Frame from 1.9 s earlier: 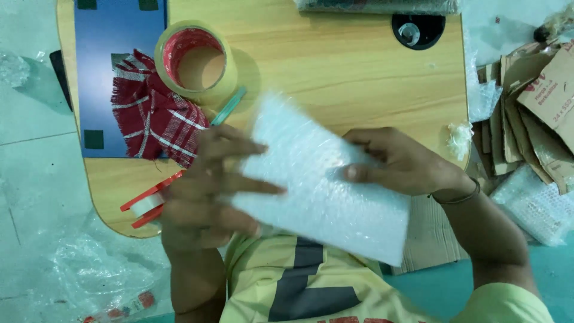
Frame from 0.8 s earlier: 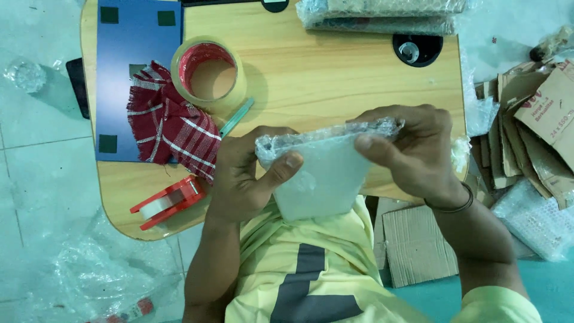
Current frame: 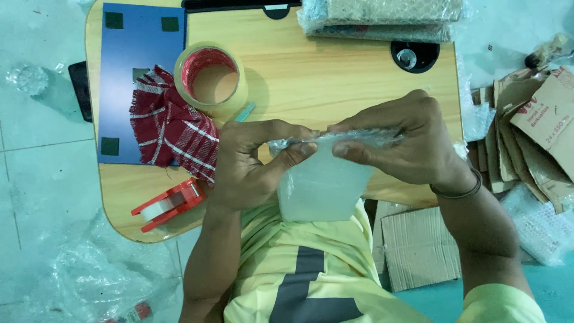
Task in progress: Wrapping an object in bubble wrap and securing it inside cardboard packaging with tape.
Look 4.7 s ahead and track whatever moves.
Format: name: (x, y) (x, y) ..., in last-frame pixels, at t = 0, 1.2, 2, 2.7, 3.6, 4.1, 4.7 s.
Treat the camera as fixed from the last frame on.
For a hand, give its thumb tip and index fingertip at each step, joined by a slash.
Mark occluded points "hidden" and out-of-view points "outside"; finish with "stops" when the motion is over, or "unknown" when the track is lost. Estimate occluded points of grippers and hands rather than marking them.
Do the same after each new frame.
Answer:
red tape dispenser: (170, 205) (170, 205) (170, 205) (247, 190) (271, 179) (273, 172) (274, 160)
left hand: (312, 152)/(310, 138) (293, 137)/(294, 119) (193, 245)/(155, 189) (256, 209)/(244, 173) (260, 202)/(259, 161) (257, 194)/(262, 155) (255, 183)/(264, 143)
right hand: (345, 158)/(340, 134) (327, 138)/(324, 120) (321, 108)/(324, 101) (271, 200)/(270, 165) (318, 183)/(328, 183) (321, 180)/(335, 177) (318, 170)/(335, 166)

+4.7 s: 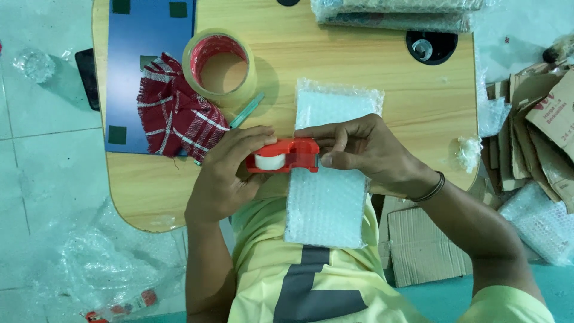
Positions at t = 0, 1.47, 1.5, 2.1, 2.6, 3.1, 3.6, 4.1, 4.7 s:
red tape dispenser: (283, 156) (279, 157) (279, 157) (277, 158) (278, 160) (278, 160) (278, 160) (253, 162) (181, 193)
left hand: (262, 179)/(273, 139) (282, 171)/(275, 143) (282, 171)/(275, 142) (281, 172)/(276, 142) (280, 172)/(275, 145) (275, 167)/(273, 146) (282, 175)/(275, 146) (267, 180)/(248, 143) (191, 216)/(163, 170)
right hand: (327, 168)/(345, 164) (314, 166)/(323, 164) (314, 165)/(323, 164) (314, 166)/(325, 166) (313, 169)/(327, 170) (314, 167)/(329, 169) (318, 167)/(335, 169) (345, 169)/(336, 163) (335, 170)/(332, 160)

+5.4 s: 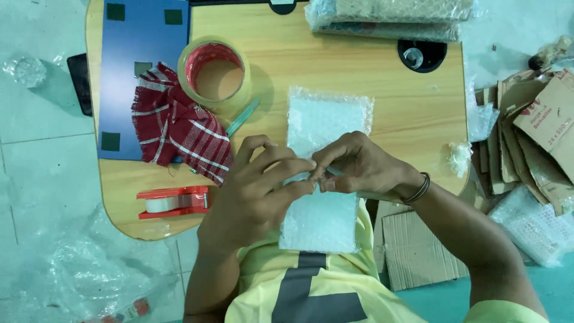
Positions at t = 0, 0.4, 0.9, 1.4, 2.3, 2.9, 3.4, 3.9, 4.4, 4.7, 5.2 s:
white bubble-wrapped flat package: (324, 170) (324, 170) (345, 192) (355, 190) (344, 198) (345, 206) (345, 209) (341, 208) (339, 203) stops
short strip of clear tape: (318, 178) (262, 189) (322, 85) (321, 108) (337, 126) (327, 137) hidden hidden hidden hidden hidden
left hand: (304, 192)/(312, 185) (262, 192)/(256, 192) (316, 72)/(312, 85) (319, 93)/(321, 97) (309, 139)/(337, 129) (327, 147)/(330, 148) (330, 155)/(333, 157) (323, 162)/(333, 161) (303, 185)/(323, 165) (294, 181)/(307, 166) (319, 178)/(314, 155)
right hand: (327, 189)/(318, 182) (333, 146)/(335, 114) (336, 125)/(349, 112) (337, 133)/(340, 117) (347, 130)/(340, 122) (345, 141)/(328, 128) (349, 145)/(332, 143) (330, 146)/(332, 146) (329, 154)/(333, 133) (326, 160)/(332, 131) (325, 145)/(333, 129)

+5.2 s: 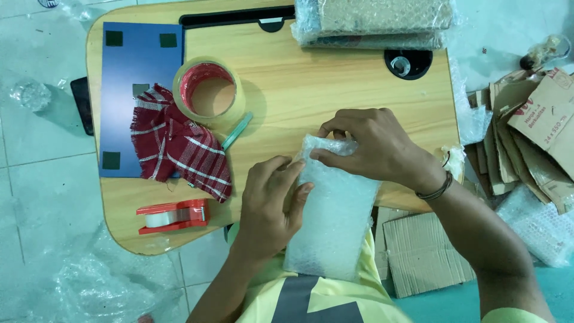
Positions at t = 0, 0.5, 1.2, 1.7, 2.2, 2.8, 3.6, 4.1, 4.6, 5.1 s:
red tape dispenser: (173, 216) (173, 216) (173, 216) (173, 216) (176, 218) (285, 139) (301, 141) (288, 134) stops
left hand: (312, 185)/(305, 162) (315, 180)/(298, 168) (306, 171)/(298, 156) (248, 206)/(231, 190) (146, 250)/(147, 203) (248, 165)/(249, 121) (281, 148)/(282, 119) (268, 142)/(259, 112) (266, 143)/(257, 114) (266, 149)/(268, 129)
right hand: (318, 151)/(325, 135) (324, 154)/(326, 136) (325, 165)/(323, 138) (342, 158)/(333, 108) (378, 112)/(371, 99) (315, 158)/(323, 115) (317, 143)/(324, 143) (337, 134)/(336, 135) (330, 136)/(334, 136) (330, 132)/(334, 131)

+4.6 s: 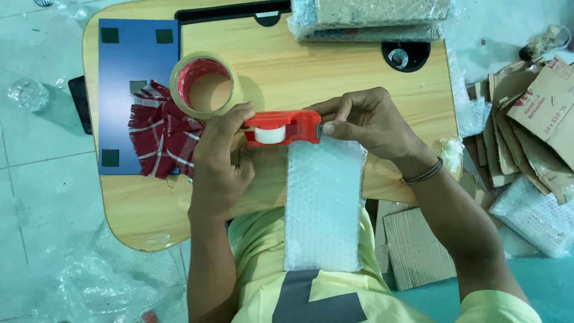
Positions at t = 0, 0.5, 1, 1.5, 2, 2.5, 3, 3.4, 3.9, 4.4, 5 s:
red tape dispenser: (283, 128) (287, 127) (287, 127) (290, 129) (290, 130) (286, 130) (253, 145) (184, 183) (184, 189) (204, 187) (204, 187)
short strip of clear tape: hidden hidden hidden hidden hidden (332, 129) (316, 134) (320, 138) (328, 140) (338, 141) (282, 102)
left hand: (264, 138)/(254, 108) (264, 144)/(266, 124) (267, 145)/(266, 122) (268, 145)/(266, 124) (268, 145)/(268, 131) (264, 144)/(262, 126) (241, 166)/(205, 143) (176, 209)/(131, 187) (187, 218)/(147, 172) (287, 140)/(330, 130) (281, 91)/(282, 100)
right hand: (329, 130)/(333, 130) (328, 125)/(333, 125) (326, 128)/(331, 128) (326, 129)/(333, 130) (327, 128)/(335, 131) (339, 125)/(344, 130) (343, 135)/(319, 118) (325, 142)/(317, 132) (334, 146)/(328, 62) (340, 142)/(313, 74) (374, 85)/(352, 61)

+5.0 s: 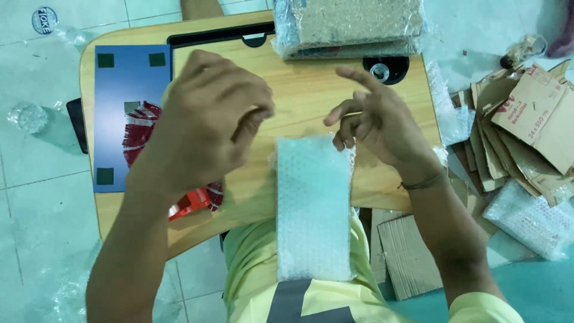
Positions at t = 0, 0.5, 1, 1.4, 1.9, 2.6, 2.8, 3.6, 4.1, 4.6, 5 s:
white bubble-wrapped flat package: (314, 207) (314, 206) (313, 206) (312, 206) (315, 214) (318, 232) (318, 232) (321, 220) (315, 218) (316, 214) (319, 211)
short strip of clear tape: (269, 113) (264, 102) (279, 105) (284, 105) (328, 151) (341, 199) (343, 202) (332, 183) hidden hidden hidden
left hand: (268, 103)/(269, 111) (259, 106)/(262, 98) (269, 111)/(273, 104) (277, 112)/(280, 103) (316, 145)/(312, 149) (324, 200)/(316, 204) (325, 202)/(316, 207) (328, 205)/(328, 208) (330, 205)/(329, 206) (320, 214)/(311, 200) (304, 221)/(292, 186)
right hand: (360, 94)/(338, 72) (335, 148)/(345, 123) (339, 146)/(341, 123) (338, 156)/(333, 144) (339, 185)/(340, 175) (347, 218)/(343, 204) (344, 219)/(342, 207) (350, 198)/(345, 182) (340, 196)/(339, 181) (338, 188)/(342, 166) (340, 185)/(346, 161)

